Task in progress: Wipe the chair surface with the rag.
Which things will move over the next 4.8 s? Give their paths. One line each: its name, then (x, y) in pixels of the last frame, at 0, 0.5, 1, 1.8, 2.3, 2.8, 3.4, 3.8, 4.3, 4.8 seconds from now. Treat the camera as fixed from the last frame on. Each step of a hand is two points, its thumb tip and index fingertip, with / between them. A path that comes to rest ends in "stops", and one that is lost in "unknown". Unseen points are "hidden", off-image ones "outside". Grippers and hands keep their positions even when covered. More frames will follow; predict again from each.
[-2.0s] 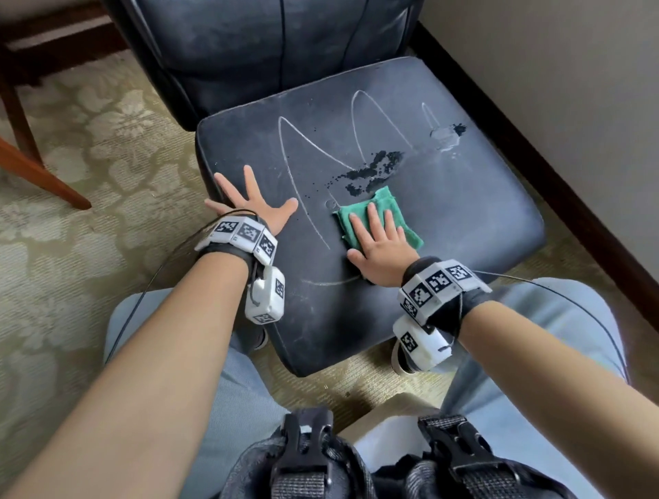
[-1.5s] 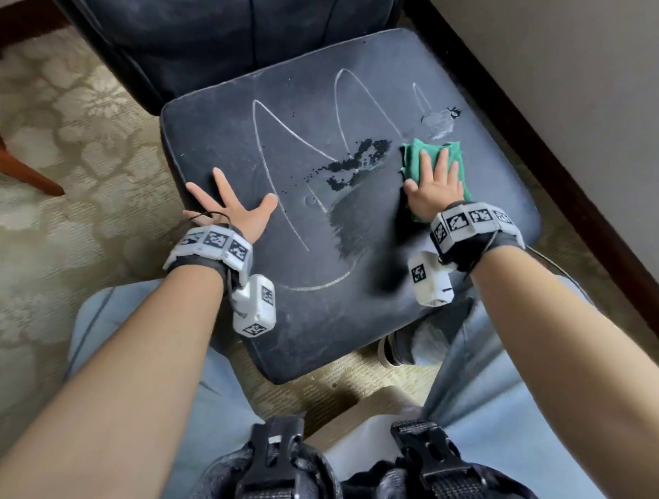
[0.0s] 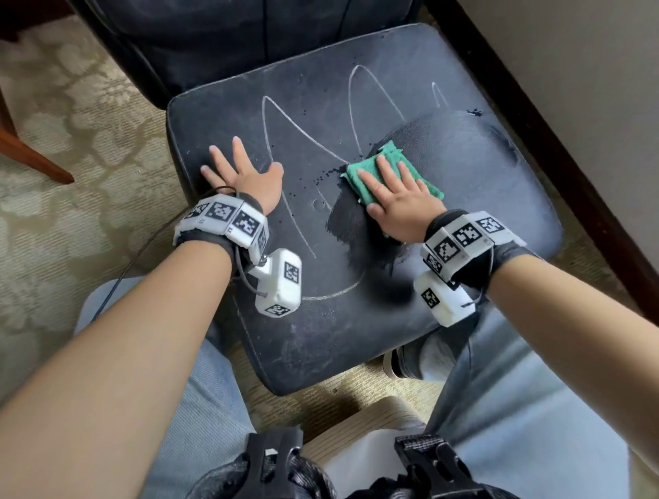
green cleaning rag: (391, 181) (470, 113) (418, 128) (488, 148) (502, 152) (456, 79) (398, 106) (407, 82) (408, 42) (373, 108)
left hand: (275, 168)/(236, 143) (296, 120)/(248, 105) (307, 127)/(252, 109) (305, 130)/(255, 108) (308, 133)/(255, 109) (315, 141)/(252, 117) stops
right hand: (369, 202)/(360, 168) (445, 112)/(460, 90) (384, 145)/(383, 115) (459, 149)/(474, 122) (482, 148)/(502, 129) (435, 78)/(450, 61) (392, 123)/(367, 95) (392, 97)/(379, 63) (387, 44)/(389, 25) (372, 135)/(334, 113)

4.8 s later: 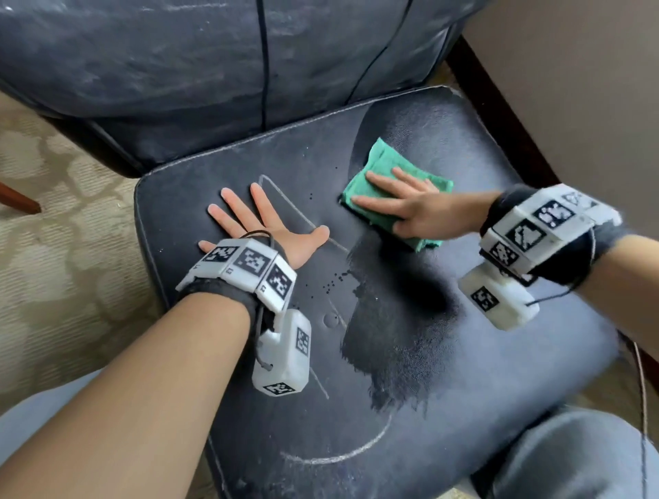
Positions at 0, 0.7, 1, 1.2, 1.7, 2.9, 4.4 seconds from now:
green cleaning rag: (398, 192) (442, 113) (455, 158) (425, 203) (371, 122) (344, 134) (298, 151)
left hand: (331, 228)/(251, 186) (332, 226)/(254, 186) (332, 227)/(254, 185) (332, 228)/(254, 184) (330, 226)/(252, 182) (330, 223)/(256, 175) (258, 256)/(192, 205)
right hand: (396, 223)/(351, 193) (420, 112)/(431, 86) (423, 163)/(431, 138) (406, 232)/(392, 190) (347, 137)/(337, 106) (322, 148)/(311, 119) (280, 166)/(263, 135)

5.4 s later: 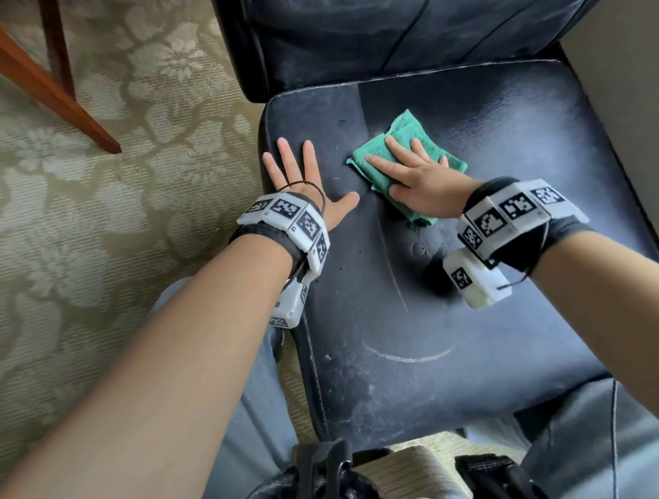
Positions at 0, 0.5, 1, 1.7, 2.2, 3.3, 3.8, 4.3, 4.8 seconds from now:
green cleaning rag: (406, 165) (354, 103) (387, 152) (327, 135) (321, 153) (323, 168) (295, 130) (357, 114) (349, 120)
left hand: (355, 195)/(304, 140) (355, 195)/(304, 139) (358, 205)/(289, 148) (330, 228)/(256, 168) (336, 234)/(250, 181) (335, 237)/(250, 195) stops
right hand: (392, 185)/(365, 155) (343, 109)/(323, 83) (372, 181)/(347, 148) (312, 157)/(285, 129) (319, 186)/(284, 162) (333, 196)/(293, 184) (290, 150)/(249, 129) (344, 123)/(327, 90) (338, 125)/(320, 93)

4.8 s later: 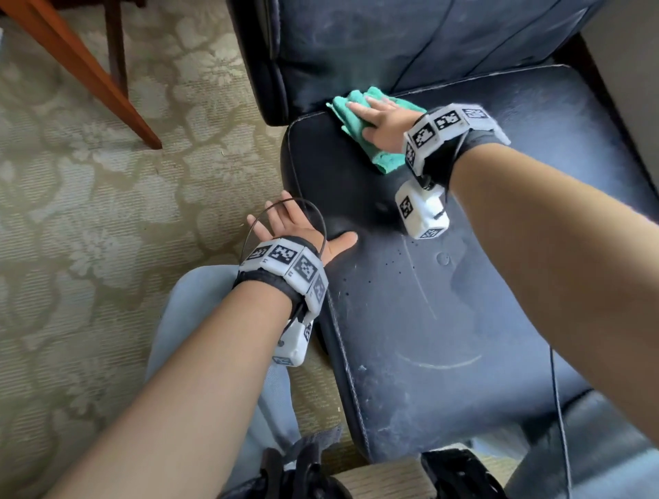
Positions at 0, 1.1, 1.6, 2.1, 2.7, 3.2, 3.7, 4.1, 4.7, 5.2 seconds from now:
green cleaning rag: (376, 125) (402, 219) (359, 180) (361, 255) (356, 304) (401, 165) (357, 284) (468, 214) (399, 177) (389, 262)
left hand: (354, 234)/(281, 193) (333, 190)/(278, 196) (297, 167)/(283, 133) (300, 193)/(278, 149) (302, 191)/(280, 148) (302, 191)/(280, 146) (301, 192)/(282, 148) (299, 195)/(280, 151) (299, 192)/(280, 150) (303, 189)/(283, 161)
right hand: (366, 130)/(351, 100) (395, 241)/(375, 203) (350, 215)/(320, 188) (360, 286)/(323, 261) (370, 335)/(326, 330) (386, 170)/(375, 140) (367, 315)/(328, 310) (474, 216)/(465, 187) (375, 181)/(368, 151) (374, 277)/(349, 250)

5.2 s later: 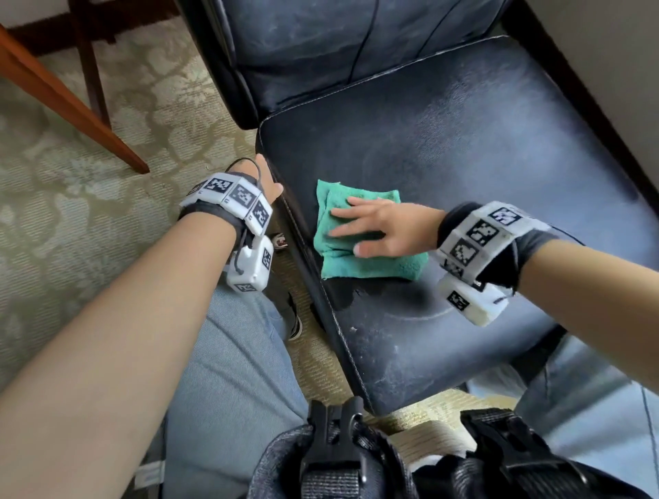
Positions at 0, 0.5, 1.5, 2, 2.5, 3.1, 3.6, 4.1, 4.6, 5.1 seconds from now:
green cleaning rag: (364, 233) (370, 235) (402, 246) (396, 221) (390, 214) (403, 170) (373, 303) (489, 143) (442, 171) (420, 142)
left hand: (280, 182)/(259, 160) (344, 201)/(342, 187) (348, 275)/(359, 267) (361, 192)/(366, 169) (344, 243)/(294, 204) (321, 259)/(295, 206) (297, 238)/(288, 210) (303, 218)/(294, 196) (310, 198)/(288, 164) (321, 215)/(291, 170)
right hand: (351, 247)/(327, 228) (398, 192)/(393, 188) (448, 275)/(454, 282) (449, 196)/(448, 197) (370, 249)/(364, 209) (377, 190)/(367, 168) (387, 332)/(360, 328) (509, 117)/(486, 130) (431, 181)/(422, 149) (404, 148)/(403, 122)

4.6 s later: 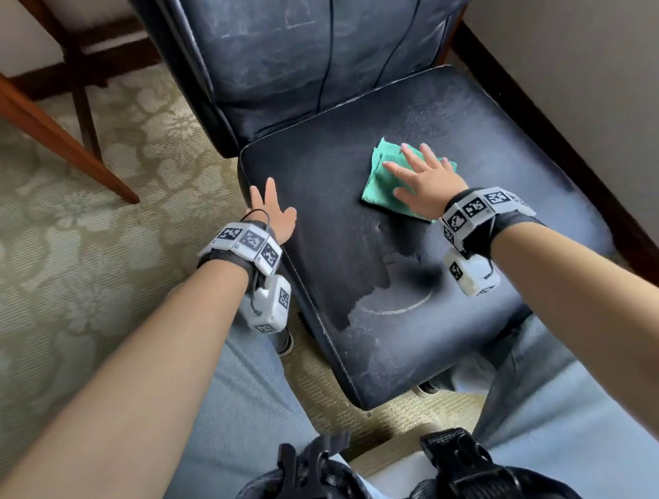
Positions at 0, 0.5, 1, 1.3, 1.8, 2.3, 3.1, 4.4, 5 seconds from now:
green cleaning rag: (405, 180) (384, 157) (330, 235) (350, 279) (368, 163) (356, 259) (376, 169) (411, 253) (425, 218)
left hand: (289, 210)/(268, 182) (300, 225)/(271, 187) (278, 224)/(270, 189) (275, 218)/(269, 188) (277, 217)/(269, 188) (285, 221)/(271, 187) (280, 181)/(266, 146) (301, 246)/(271, 203) (314, 236)/(280, 199)
right hand: (395, 189)/(386, 162) (370, 163)/(369, 141) (331, 256)/(302, 232) (360, 305)/(327, 272) (353, 179)/(355, 149) (367, 295)/(336, 258) (367, 191)/(358, 163) (387, 266)/(398, 233) (399, 231)/(405, 198)

